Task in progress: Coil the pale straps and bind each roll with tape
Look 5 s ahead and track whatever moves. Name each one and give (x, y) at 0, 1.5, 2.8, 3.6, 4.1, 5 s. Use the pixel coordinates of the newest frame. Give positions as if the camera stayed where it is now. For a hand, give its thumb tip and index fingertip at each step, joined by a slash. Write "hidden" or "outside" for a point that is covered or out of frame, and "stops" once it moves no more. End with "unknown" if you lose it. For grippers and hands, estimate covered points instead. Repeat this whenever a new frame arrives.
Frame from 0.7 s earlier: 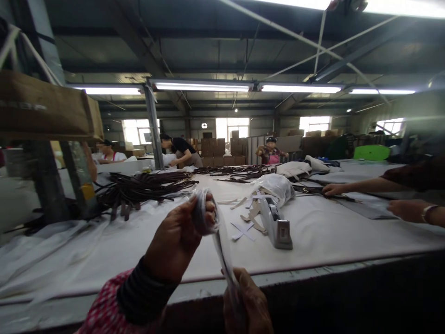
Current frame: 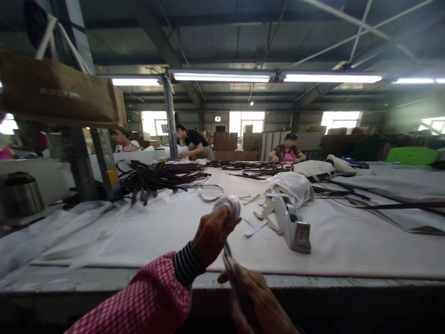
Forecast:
pale strap with metal clasps: (227, 212) (214, 249) (196, 249) (205, 238) (205, 232) (212, 225)
white paper strip: (255, 228) (255, 228) (255, 228) (255, 228) (250, 224) (226, 231)
left hand: (239, 219)/(234, 224) (208, 224)/(211, 246) (188, 259)/(200, 245) (206, 251)/(205, 248) (208, 234)/(207, 239) (209, 217)/(213, 220)
right hand: (244, 275)/(229, 283) (222, 247)/(221, 253) (204, 250)/(204, 248) (207, 249)/(206, 244) (252, 224)/(252, 223) (232, 231)/(234, 237)

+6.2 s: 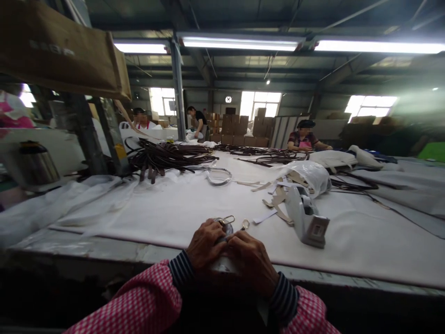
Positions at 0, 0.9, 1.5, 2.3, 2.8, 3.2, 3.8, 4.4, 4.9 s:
pale strap with metal clasps: (226, 234) (216, 231) (215, 224) (220, 230) (222, 230) (220, 228) (232, 206) (232, 208) (231, 204)
white paper strip: hidden hidden hidden (222, 240) (222, 237) (222, 235) (234, 207) (235, 210) (233, 205)
piece of clear tape: hidden hidden hidden hidden hidden hidden hidden (324, 211) (322, 236)
left hand: (226, 242)/(226, 243) (224, 232)/(221, 223) (225, 240)/(225, 239) (222, 242)/(223, 239) (222, 240)/(221, 241) (224, 241)/(221, 243) (237, 214)/(234, 212) (236, 214)/(233, 212) (233, 209)/(233, 210)
right hand: (230, 248)/(226, 252) (225, 237)/(223, 236) (226, 233)/(220, 236) (231, 249)/(221, 238) (227, 250)/(224, 240) (226, 251)/(223, 239) (324, 209)/(328, 219) (325, 211)/(329, 218) (317, 233)/(329, 244)

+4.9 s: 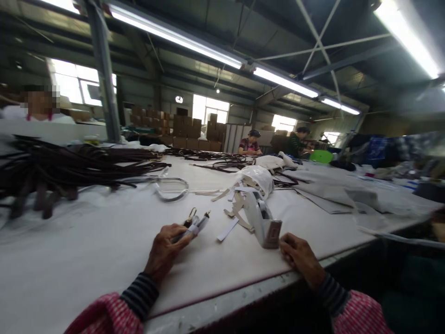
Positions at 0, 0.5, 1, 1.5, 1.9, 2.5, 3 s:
pale strap with metal clasps: (191, 228) (188, 230) (185, 230) (182, 238) (181, 243) (186, 241) (183, 236)
white paper strip: (194, 229) (192, 230) (188, 230) (187, 224) (187, 229) (191, 231) (179, 224)
piece of clear tape: (280, 240) (197, 228) (190, 230) hidden hidden hidden hidden
left hand: (194, 234)/(194, 234) (194, 233)/(194, 235) (189, 233)/(191, 237) (183, 225)/(186, 240) (183, 228)/(182, 240) (185, 229)/(181, 243) (173, 221)/(181, 230)
right hand: (276, 239)/(284, 246) (198, 227)/(204, 238) (191, 228)/(198, 239) (189, 226)/(190, 239) (195, 230)/(193, 229) (188, 243)/(189, 235) (186, 238)/(187, 222)

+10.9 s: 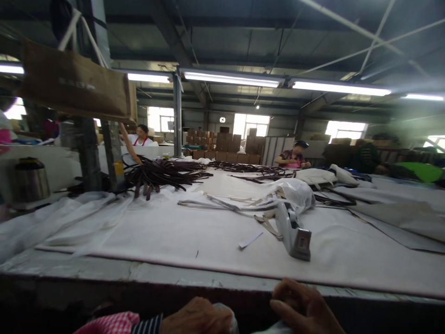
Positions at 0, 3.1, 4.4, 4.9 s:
pale strap with metal clasps: (224, 317) (256, 309) (204, 252) (186, 235)
left hand: outside (257, 315)/(240, 333) (199, 263)/(189, 263) (180, 219)/(178, 242)
right hand: (267, 302)/(274, 311) (277, 271)/(268, 271) (216, 247)/(218, 253) (193, 234)/(189, 234)

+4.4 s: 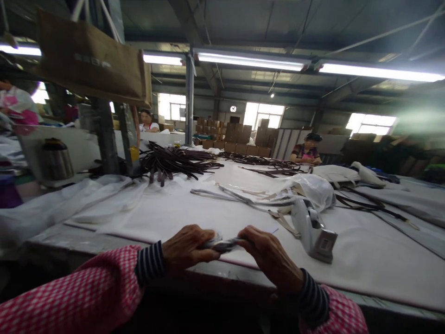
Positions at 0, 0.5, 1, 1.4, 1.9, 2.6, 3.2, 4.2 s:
pale strap with metal clasps: (224, 245) (207, 227) (204, 234) (199, 222) (201, 237) (206, 222) (217, 214) (227, 213)
white paper strip: (274, 231) (274, 231) (274, 231) (274, 231) (274, 231) (274, 231) (261, 233) (262, 227)
left hand: (219, 255)/(209, 254) (201, 209)/(199, 233) (199, 209)/(207, 233) (206, 227)/(203, 224) (199, 250)/(198, 246) (205, 232)/(204, 233) (221, 212)/(216, 217) (232, 217)/(225, 215)
right hand: (237, 241)/(239, 247) (215, 226)/(210, 225) (211, 227)/(206, 229) (209, 223)/(205, 226) (212, 243)/(205, 229) (208, 236)/(208, 227) (267, 231)/(266, 238) (266, 231)/(268, 234)

